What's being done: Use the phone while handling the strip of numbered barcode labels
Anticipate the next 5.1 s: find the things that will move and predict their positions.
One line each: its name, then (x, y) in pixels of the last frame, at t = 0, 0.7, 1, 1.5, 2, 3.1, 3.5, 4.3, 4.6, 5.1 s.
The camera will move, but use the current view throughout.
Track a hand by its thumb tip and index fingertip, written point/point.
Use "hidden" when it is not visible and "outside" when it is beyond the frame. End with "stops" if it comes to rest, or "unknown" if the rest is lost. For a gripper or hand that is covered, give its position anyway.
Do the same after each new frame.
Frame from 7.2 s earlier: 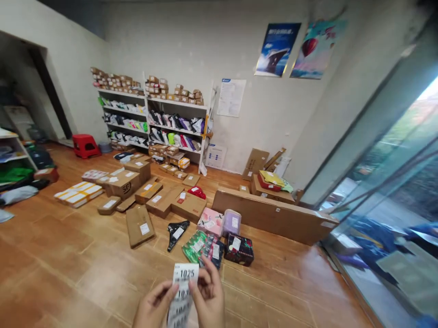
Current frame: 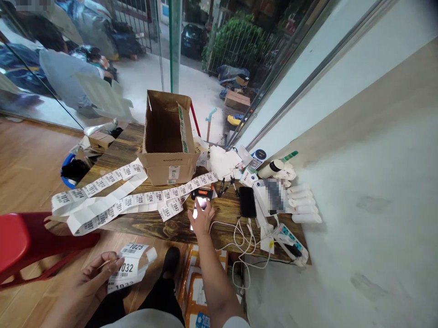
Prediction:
short strip of numbered barcode labels (1025, 1032, 1033): (129, 267) (136, 255) (143, 246) (146, 248) stops
left hand: (125, 269)/(116, 259) (128, 251)/(121, 254) (137, 248)/(129, 234) (140, 251)/(136, 226) (142, 251)/(136, 222) (143, 250)/(137, 221) (143, 251)/(137, 222) (143, 253)/(137, 227) stops
right hand: (191, 211)/(196, 200) (192, 217)/(209, 205) (190, 225)/(209, 216) (189, 224)/(210, 214) (197, 232)/(204, 221) (195, 234)/(198, 224) (195, 235)/(197, 224) (194, 234)/(196, 223) (196, 233)/(198, 223) (199, 228)/(202, 219)

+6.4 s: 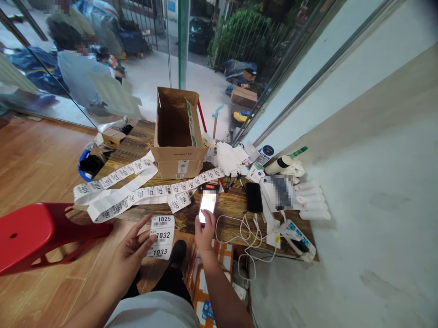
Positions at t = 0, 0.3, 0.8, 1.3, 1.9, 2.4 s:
short strip of numbered barcode labels (1025, 1032, 1033): (162, 236) (167, 246) (162, 255) (164, 258) (159, 256) (77, 244)
left hand: (159, 234)/(152, 214) (165, 239)/(161, 217) (164, 239)/(163, 246) (163, 241)/(164, 252) (158, 237)/(159, 248) (69, 226)/(76, 242)
right hand: (198, 217)/(198, 210) (164, 235)/(169, 216) (161, 234)/(166, 233) (167, 228)/(168, 241) (163, 230)/(163, 236) (76, 218)/(89, 228)

